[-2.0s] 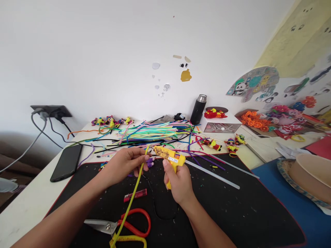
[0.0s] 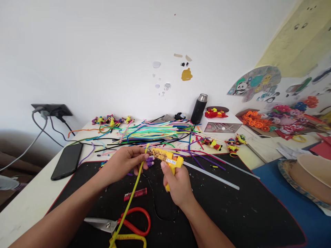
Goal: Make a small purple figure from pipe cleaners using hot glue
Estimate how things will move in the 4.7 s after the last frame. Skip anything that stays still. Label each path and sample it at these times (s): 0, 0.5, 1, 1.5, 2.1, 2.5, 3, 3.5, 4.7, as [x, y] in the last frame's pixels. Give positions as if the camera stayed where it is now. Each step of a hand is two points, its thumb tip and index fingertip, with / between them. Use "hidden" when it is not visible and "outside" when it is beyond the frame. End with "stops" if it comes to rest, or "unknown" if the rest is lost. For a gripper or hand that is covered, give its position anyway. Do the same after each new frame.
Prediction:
yellow hot glue gun: [169, 158] [168, 158] [170, 158] [171, 157] [168, 159] [171, 157] [176, 155] [187, 163] [185, 170]
long yellow pipe cleaner: [133, 193] [133, 192] [133, 192] [133, 193] [132, 193] [133, 193] [134, 193] [126, 197] [130, 202]
left hand: [152, 155]/[148, 162] [153, 153]/[148, 162] [153, 154]/[148, 162] [153, 155]/[149, 162] [152, 154]/[148, 161] [152, 155]/[148, 162] [156, 163]/[152, 167] [150, 157]/[147, 163] [147, 156]/[148, 163]
right hand: [162, 161]/[165, 182] [162, 161]/[164, 181] [162, 160]/[166, 183] [163, 160]/[166, 182] [161, 161]/[164, 182] [164, 159]/[165, 179] [169, 155]/[166, 171] [184, 160]/[179, 170] [150, 167]/[148, 175]

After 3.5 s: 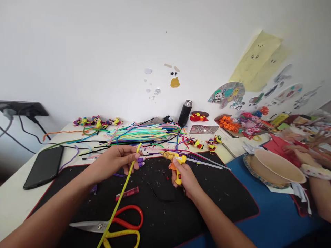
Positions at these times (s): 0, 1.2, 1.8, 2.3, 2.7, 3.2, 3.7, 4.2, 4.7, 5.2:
long yellow pipe cleaner: [123, 192] [126, 197] [134, 191] [147, 186] [160, 183] [157, 182] [153, 189] [152, 192] stops
small purple pipe cleaner piece: [141, 164] [141, 164] [141, 164] [141, 164] [141, 164] [140, 164] [137, 147] [135, 148] stops
left hand: [144, 155]/[141, 161] [142, 154]/[142, 161] [134, 150]/[139, 153] [133, 142]/[137, 142] [136, 157]/[138, 159] [138, 165]/[139, 165] [140, 149]/[138, 148] [139, 148]/[139, 149] [140, 150]/[140, 150] [139, 150]/[140, 151]
right hand: [173, 157]/[169, 167] [144, 165]/[141, 173] [135, 156]/[128, 165] [153, 148]/[150, 155] [156, 147]/[153, 155] [150, 152]/[148, 161] [144, 157]/[144, 166] [139, 161]/[141, 171] stops

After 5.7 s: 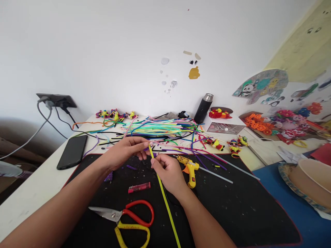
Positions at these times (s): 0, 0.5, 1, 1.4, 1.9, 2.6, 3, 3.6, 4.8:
long yellow pipe cleaner: [163, 193] [164, 193] [163, 194] [163, 195] [164, 194] [153, 187] [145, 172] [146, 177] [168, 181]
small purple pipe cleaner piece: [147, 146] [147, 147] [147, 147] [146, 148] [143, 150] [130, 140] [123, 133] [128, 137] [132, 152]
left hand: [152, 144]/[152, 149] [152, 144]/[152, 149] [153, 144]/[152, 150] [152, 144]/[152, 148] [149, 145]/[149, 148] [136, 135]/[137, 137] [131, 129]/[133, 133] [136, 133]/[136, 137] [138, 145]/[138, 149]
right hand: [152, 160]/[154, 169] [152, 161]/[153, 169] [151, 161]/[153, 169] [151, 161]/[153, 169] [152, 159]/[154, 168] [150, 152]/[150, 159] [136, 137]/[137, 145] [135, 140]/[138, 148] [138, 150]/[143, 154]

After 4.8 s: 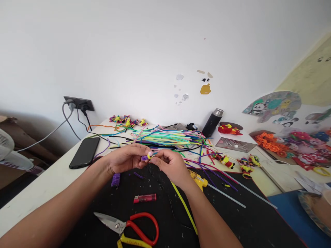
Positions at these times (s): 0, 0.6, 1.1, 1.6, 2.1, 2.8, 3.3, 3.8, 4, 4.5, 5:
small purple pipe cleaner piece: [145, 158] [143, 163] [143, 165] [142, 165] [142, 166] [146, 158] [150, 156] [152, 153] stops
left hand: [152, 153]/[150, 156] [149, 159]/[147, 161] [148, 160]/[146, 163] [149, 161]/[147, 162] [148, 161]/[148, 160] [150, 153]/[149, 156] [153, 155]/[153, 157] [155, 153]/[153, 152] [155, 152]/[153, 152] stops
right hand: [150, 158]/[153, 162] [147, 163]/[151, 164] [146, 163]/[151, 164] [145, 164]/[151, 165] [145, 165]/[150, 165] [149, 158]/[151, 162] [152, 155]/[153, 160] stops

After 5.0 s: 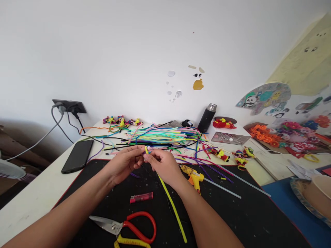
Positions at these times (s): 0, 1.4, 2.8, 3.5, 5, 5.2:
long yellow pipe cleaner: [168, 192] [171, 189] [171, 189] [175, 192] stops
left hand: [147, 149]/[147, 151] [143, 151]/[142, 155] [144, 153]/[145, 156] [147, 156]/[148, 155] [151, 158]/[148, 154] [150, 152]/[148, 151]
right hand: [144, 154]/[145, 163] [146, 154]/[149, 158] [146, 156]/[145, 153] [147, 156]/[144, 153] [148, 156]/[147, 154] [148, 156]/[147, 153]

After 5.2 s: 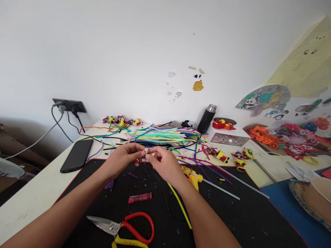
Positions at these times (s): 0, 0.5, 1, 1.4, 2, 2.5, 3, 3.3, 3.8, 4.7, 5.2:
long yellow pipe cleaner: [174, 192] [171, 193] [171, 192] [169, 194] [168, 193] [172, 192] [172, 192] [172, 192] [173, 191] [155, 153] [157, 137]
small purple pipe cleaner piece: [146, 150] [145, 150] [144, 151] [144, 151] [144, 152] [144, 152] [144, 154] [144, 154] [143, 155] [118, 138] hidden
left hand: [149, 152]/[147, 152] [148, 151]/[145, 151] [148, 152]/[146, 150] [148, 151]/[146, 150] [149, 153]/[146, 151] [149, 153]/[145, 152] [149, 153]/[144, 154] [148, 153]/[145, 154] [147, 152]/[144, 153] [122, 134]/[117, 137] [123, 133]/[120, 136]
right hand: [147, 156]/[146, 154] [148, 155]/[145, 152] [147, 156]/[144, 152] [147, 157]/[145, 153] [149, 155]/[147, 154] [149, 155]/[148, 155] [150, 154]/[150, 155] [151, 153]/[150, 155] [150, 154]/[148, 156] [150, 150]/[150, 156] outside/[126, 219]

